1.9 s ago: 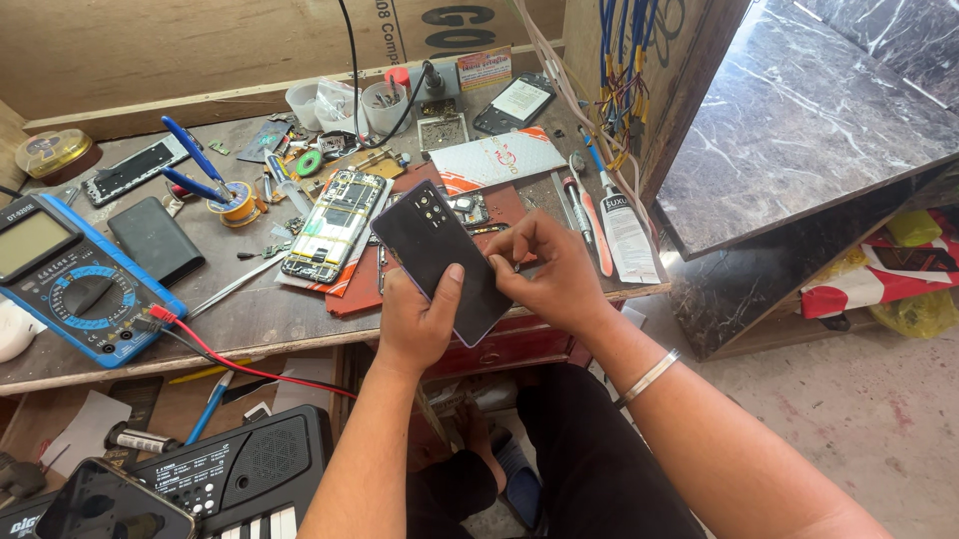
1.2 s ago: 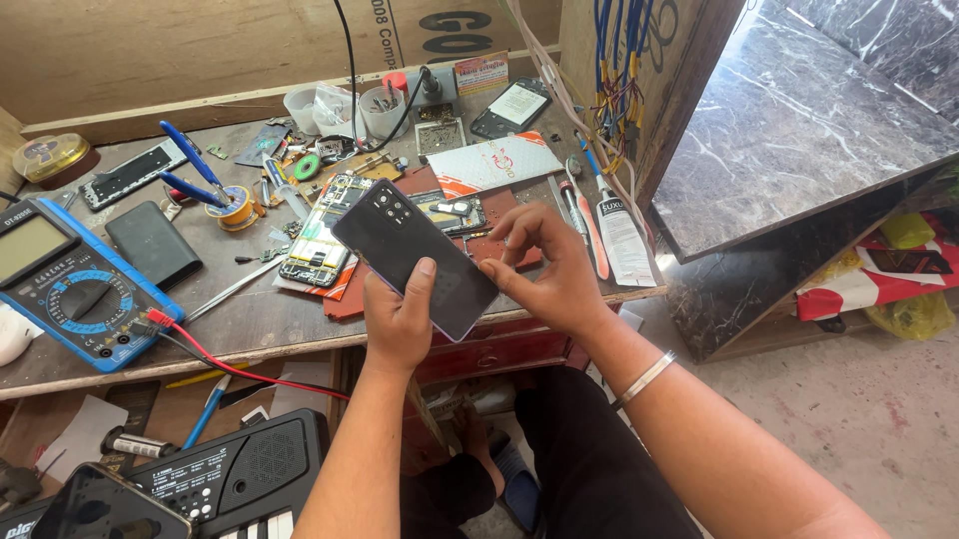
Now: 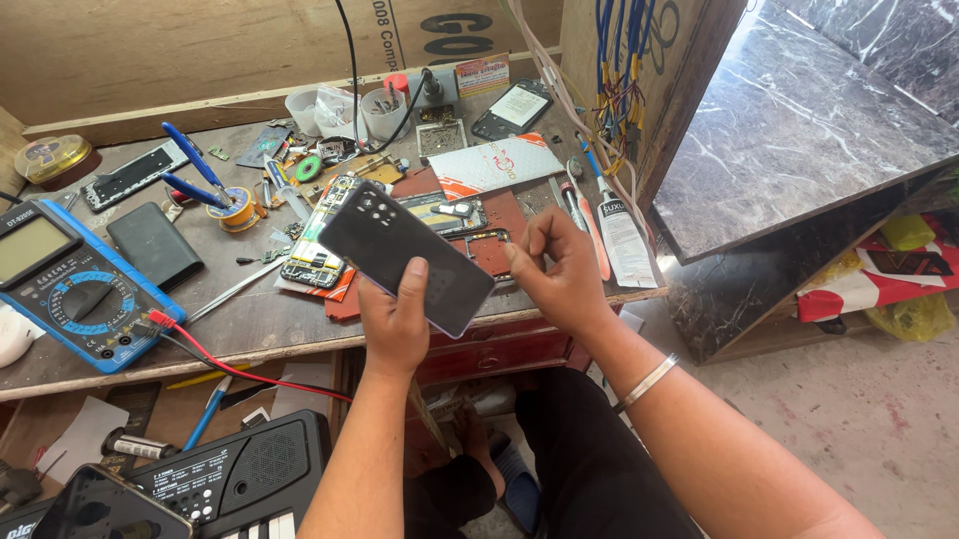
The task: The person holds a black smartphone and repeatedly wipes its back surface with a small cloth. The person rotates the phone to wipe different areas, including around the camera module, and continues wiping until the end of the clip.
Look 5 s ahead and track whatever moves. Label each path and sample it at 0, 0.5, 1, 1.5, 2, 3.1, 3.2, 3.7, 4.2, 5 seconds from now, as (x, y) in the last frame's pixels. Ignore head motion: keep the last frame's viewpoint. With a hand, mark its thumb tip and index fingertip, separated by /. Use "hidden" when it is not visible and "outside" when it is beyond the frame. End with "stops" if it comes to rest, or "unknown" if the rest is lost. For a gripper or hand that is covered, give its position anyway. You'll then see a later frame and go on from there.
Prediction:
black smartphone back cover: (406, 259) (425, 257) (428, 256) (436, 257) (408, 254) (422, 255) (438, 260) (421, 255) (429, 259) (447, 266)
left hand: (416, 262)/(431, 264) (450, 269)/(454, 271) (444, 265)/(453, 271) (448, 268)/(453, 278) (416, 257)/(426, 252) (434, 261)/(449, 262) (447, 268)/(457, 269) (429, 259)/(447, 264) (442, 266)/(453, 271) (461, 275)/(475, 277)
right hand: (509, 251)/(532, 249) (504, 261)/(522, 242) (502, 269)/(510, 246) (500, 262)/(523, 251) (499, 273)/(527, 263) (500, 269)/(530, 269) (500, 265)/(530, 265) (497, 270)/(527, 271) (500, 268)/(529, 268) (503, 261)/(534, 265)

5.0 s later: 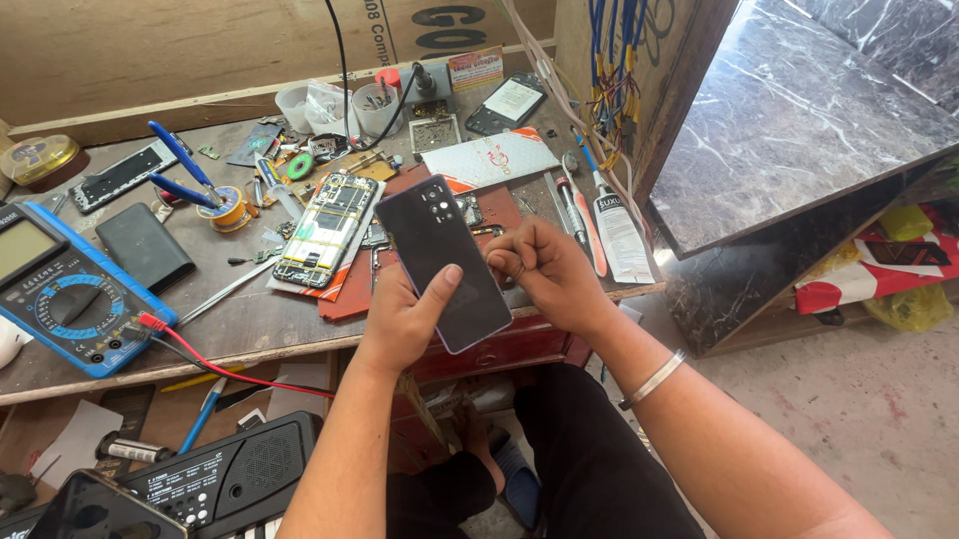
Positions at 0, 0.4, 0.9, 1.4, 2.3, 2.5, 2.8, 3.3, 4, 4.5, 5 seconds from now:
black smartphone back cover: (442, 264) (461, 278) (447, 268) (483, 297) (490, 301) (493, 301) (488, 300) (476, 283) (472, 281) (470, 281) (479, 290)
left hand: (456, 272)/(471, 274) (475, 288)/(487, 283) (459, 275)/(477, 279) (491, 307)/(494, 310) (498, 317)/(483, 324) (500, 313)/(476, 323) (495, 310)/(479, 322) (489, 290)/(492, 279) (485, 288)/(492, 286) (484, 287)/(491, 283) (488, 298)/(482, 308)
right hand: (499, 257)/(530, 261) (508, 249)/(533, 256) (500, 258)/(530, 262) (528, 215)/(550, 226) (524, 223)/(546, 212) (530, 222)/(555, 217) (538, 213)/(573, 211) (511, 238)/(522, 219) (519, 224)/(555, 216) (501, 242)/(524, 227) (506, 235)/(532, 227)

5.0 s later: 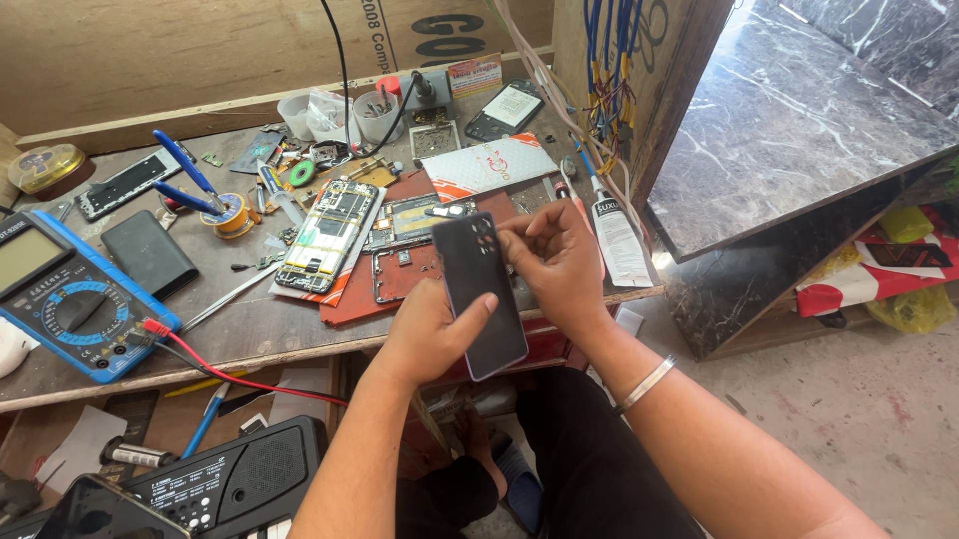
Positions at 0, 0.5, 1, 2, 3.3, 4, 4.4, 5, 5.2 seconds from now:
black smartphone back cover: (479, 295) (477, 295) (469, 289) (464, 287) (479, 308) (478, 232) (405, 239) stops
left hand: (488, 302)/(482, 312) (488, 305)/(491, 301) (483, 297)/(490, 291) (477, 292)/(487, 282) (482, 315)/(494, 306) (418, 275)/(460, 263) (419, 257)/(458, 280) stops
right hand: (506, 240)/(531, 232) (503, 243)/(528, 235) (499, 249)/(526, 242) (498, 255)/(528, 254) (515, 226)/(525, 215) (555, 203)/(572, 201) (496, 257)/(504, 204) (510, 234)/(502, 218) (504, 240)/(505, 218)

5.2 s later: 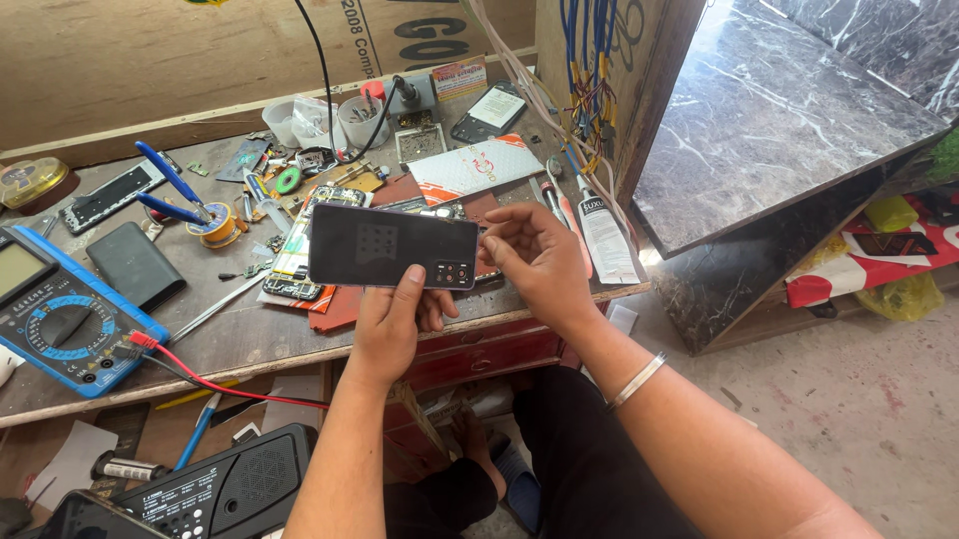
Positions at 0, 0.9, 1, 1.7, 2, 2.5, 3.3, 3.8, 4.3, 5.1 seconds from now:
black smartphone back cover: (394, 249) (411, 256) (391, 252) (400, 253) (397, 251) (399, 252) (395, 252) (401, 249) (413, 252) (411, 253)
left hand: (414, 265)/(447, 288) (435, 272)/(461, 287) (415, 264)/(447, 287) (422, 271)/(451, 287) (417, 271)/(446, 296) stops
right hand: (492, 242)/(493, 220) (509, 245)/(531, 239) (527, 244)/(536, 241) (489, 246)/(504, 226) (504, 235)/(523, 227) (492, 245)/(515, 240) (496, 240)/(525, 231) (501, 243)/(515, 229) (483, 253)/(502, 241) (483, 264)/(504, 242)

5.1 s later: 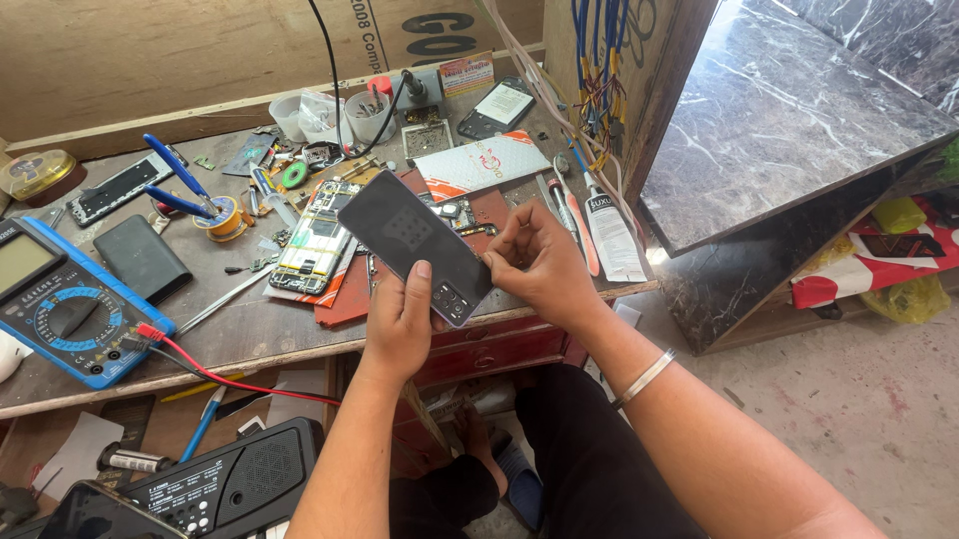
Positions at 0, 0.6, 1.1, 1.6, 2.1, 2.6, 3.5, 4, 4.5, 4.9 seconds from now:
black smartphone back cover: (417, 249) (418, 248) (419, 248) (426, 249) (414, 245) (420, 246) (430, 251) (479, 295) (478, 298) (476, 242)
left hand: (419, 262)/(449, 282) (421, 263)/(451, 273) (423, 264)/(449, 270) (439, 267)/(456, 277) (419, 261)/(445, 275) (429, 264)/(455, 276) (435, 266)/(456, 284) (468, 300)/(460, 323) (468, 305)/(478, 319) (448, 313)/(472, 266)
right hand: (489, 260)/(510, 238) (489, 257)/(512, 234) (491, 257)/(517, 229) (487, 261)/(521, 240) (501, 247)/(538, 225) (490, 253)/(521, 231) (498, 233)/(517, 216) (508, 222)/(506, 212) (516, 231)/(502, 197) (521, 223)/(553, 177)

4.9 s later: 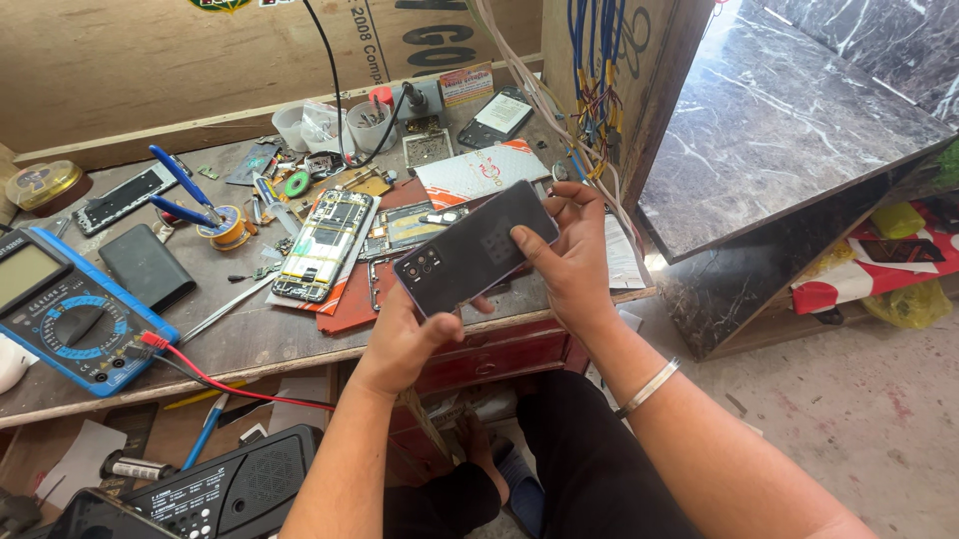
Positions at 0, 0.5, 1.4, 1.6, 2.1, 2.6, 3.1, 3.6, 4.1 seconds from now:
black smartphone back cover: (477, 250) (461, 265) (450, 276) (432, 275) (389, 265) (530, 254) (539, 241) (543, 240) (559, 236)
hollow phone midframe: (438, 274) (438, 274) (438, 274) (438, 274) (438, 274) (438, 274) (438, 274) (443, 276) (433, 240)
left hand: (449, 320)/(472, 274) (444, 296)/(437, 273) (424, 283)/(413, 258) (391, 273)/(394, 262) (357, 246)/(372, 243) (439, 288)/(418, 240) (412, 332)/(405, 221) (399, 328)/(387, 311) (390, 292)/(379, 286)
right hand: (520, 231)/(552, 186) (527, 219)/(519, 211) (528, 231)/(540, 229) (533, 234)/(544, 234) (534, 246)/(542, 229) (548, 256)/(546, 232) (561, 250)/(565, 218) (561, 251)/(565, 217) (577, 247)/(579, 217)

